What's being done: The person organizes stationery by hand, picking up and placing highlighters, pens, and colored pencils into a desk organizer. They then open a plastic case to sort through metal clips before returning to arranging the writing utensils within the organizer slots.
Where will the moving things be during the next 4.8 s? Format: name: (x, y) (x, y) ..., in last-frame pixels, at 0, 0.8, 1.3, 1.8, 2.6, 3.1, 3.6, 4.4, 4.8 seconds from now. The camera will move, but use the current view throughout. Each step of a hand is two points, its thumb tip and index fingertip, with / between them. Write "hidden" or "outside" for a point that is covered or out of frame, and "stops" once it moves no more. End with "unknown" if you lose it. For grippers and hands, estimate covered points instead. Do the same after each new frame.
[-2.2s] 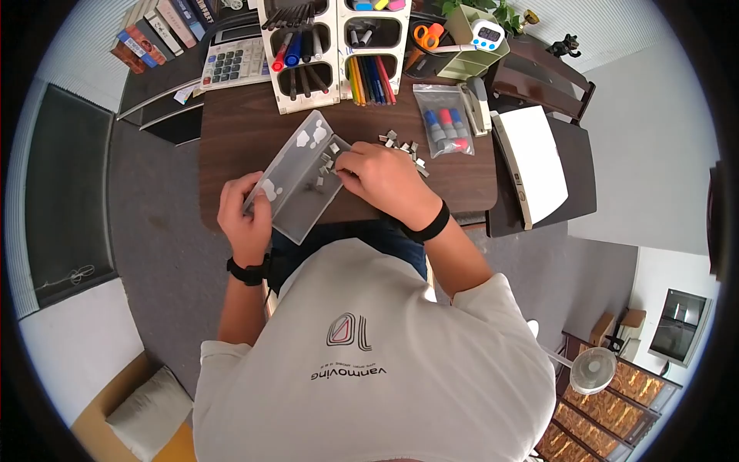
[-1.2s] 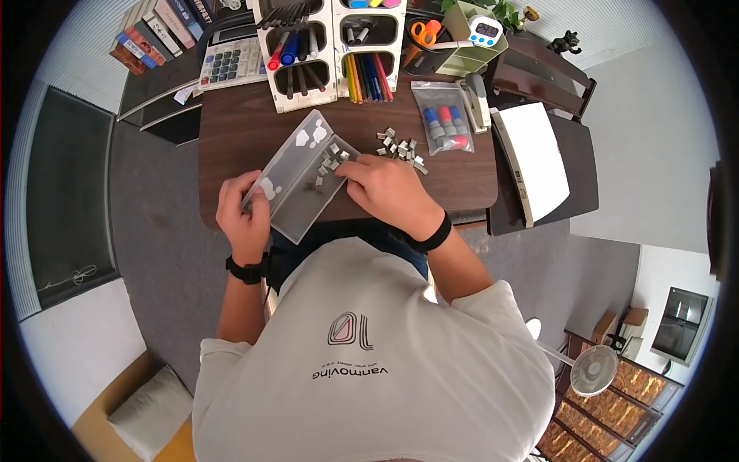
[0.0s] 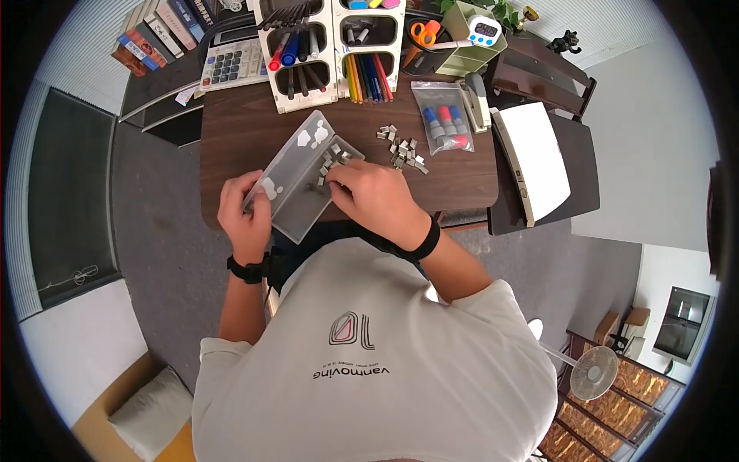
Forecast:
small silver metal clip: hidden hidden hidden hidden hidden (370, 141) (370, 141) (370, 144) (340, 172)
right hand: (337, 185)/(336, 179) (341, 186)/(338, 180) (392, 136)/(397, 127) (383, 146)/(382, 139) (384, 157)/(388, 153) (335, 183)/(332, 176) (334, 189)/(328, 182) (376, 151)/(378, 146) (350, 174)/(352, 171)

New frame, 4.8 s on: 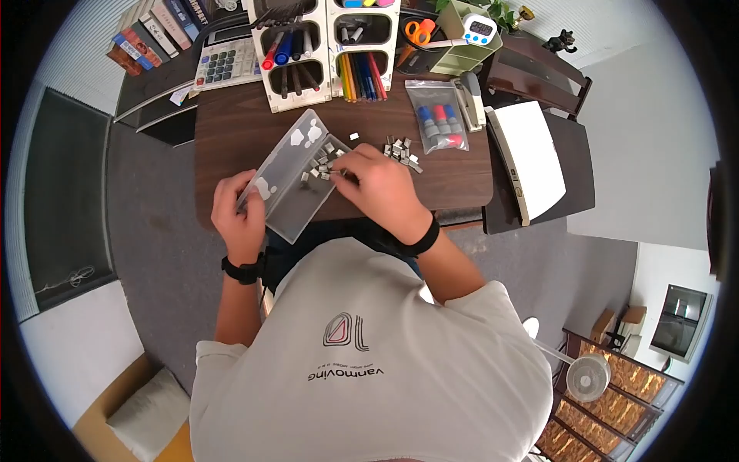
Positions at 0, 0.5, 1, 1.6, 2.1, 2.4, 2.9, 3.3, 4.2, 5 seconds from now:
small silver metal clip: (354, 136) (354, 136) (354, 136) (353, 136) (334, 168) (322, 188) (322, 188) hidden hidden hidden
small silver metal clip: hidden hidden (371, 132) (371, 132) (371, 132) (371, 132) (369, 136) (347, 154) (299, 195) hidden
right hand: (343, 174)/(345, 170) (382, 156)/(384, 146) (357, 169)/(352, 161) (366, 139)/(364, 134) (339, 177)/(340, 172) (353, 166)/(355, 163) (373, 141)/(375, 135) (307, 199)/(309, 194) (317, 215)/(311, 201) (385, 171)/(389, 165)

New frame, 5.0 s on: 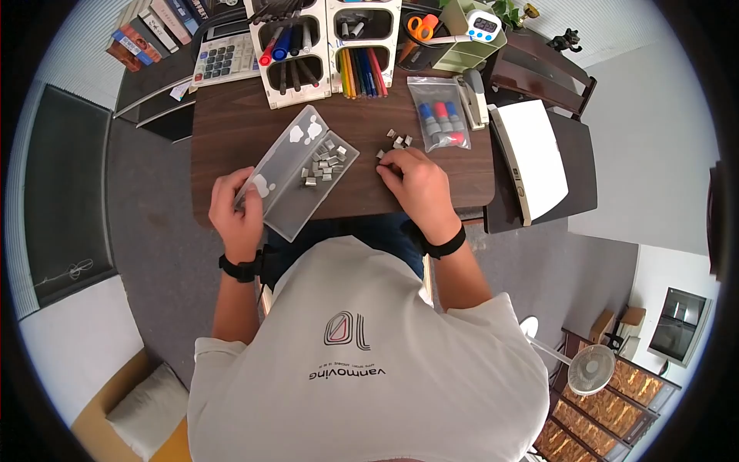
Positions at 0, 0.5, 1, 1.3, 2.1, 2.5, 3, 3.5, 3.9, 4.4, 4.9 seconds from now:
right hand: (384, 169)/(389, 163) (389, 172)/(393, 156) (389, 159)/(391, 147) (358, 166)/(360, 158) (379, 164)/(381, 153) (369, 161)/(370, 154) (372, 164)/(374, 157) (321, 193)/(322, 185) (387, 154)/(384, 146) (374, 158)/(374, 153) (315, 197)/(315, 189)

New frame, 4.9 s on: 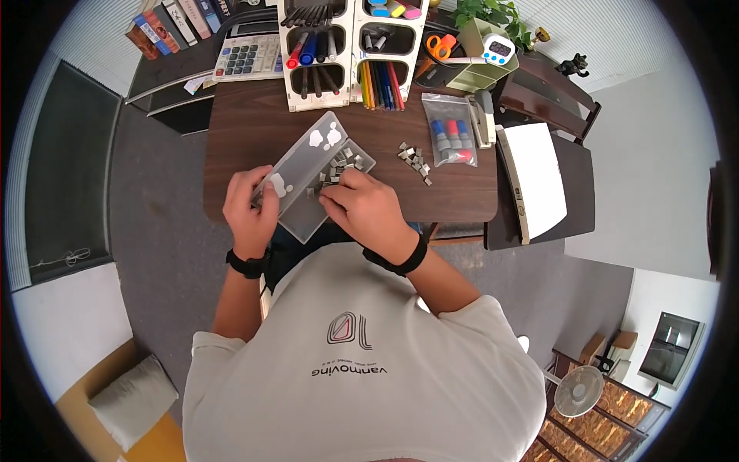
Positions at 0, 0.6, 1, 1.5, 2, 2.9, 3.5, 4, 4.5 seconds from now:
small silver metal clip: hidden (404, 147) (382, 161) hidden hidden hidden hidden hidden hidden
right hand: (328, 201)/(329, 194) (412, 154)/(415, 148) (387, 166)/(391, 160) (328, 200)/(329, 193) (400, 160)/(403, 153) (392, 157)/(393, 148) (389, 159)/(392, 154) (329, 207)/(332, 203) (395, 161)/(397, 158)

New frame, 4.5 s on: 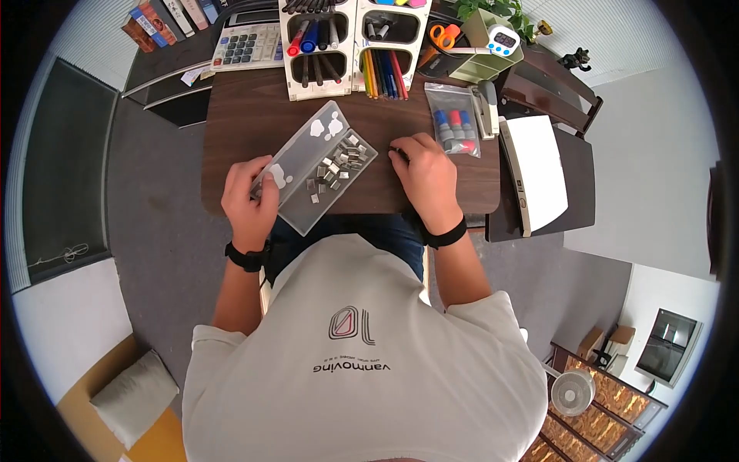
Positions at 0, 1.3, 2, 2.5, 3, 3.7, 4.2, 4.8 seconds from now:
right hand: (397, 151)/(400, 148) (404, 161)/(405, 157) (392, 161)/(394, 157) (345, 191)/(340, 184) (341, 199)/(335, 192) (415, 157)/(418, 148) (372, 169)/(374, 163) (379, 176)/(379, 170)

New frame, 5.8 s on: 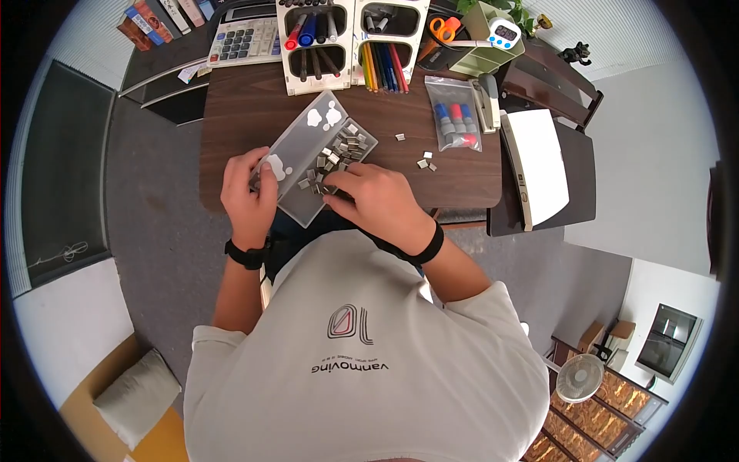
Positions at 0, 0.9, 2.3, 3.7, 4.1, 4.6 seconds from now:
small silver metal clip: hidden hidden (374, 157) (302, 202) hidden hidden
small silver metal clip: hidden hidden (409, 156) (409, 156) (408, 156) (313, 205)
right hand: (334, 198)/(336, 186) (315, 208)/(314, 202) (332, 203)/(319, 188) (310, 208)/(315, 198) (404, 158)/(411, 153) (321, 204)/(323, 195)

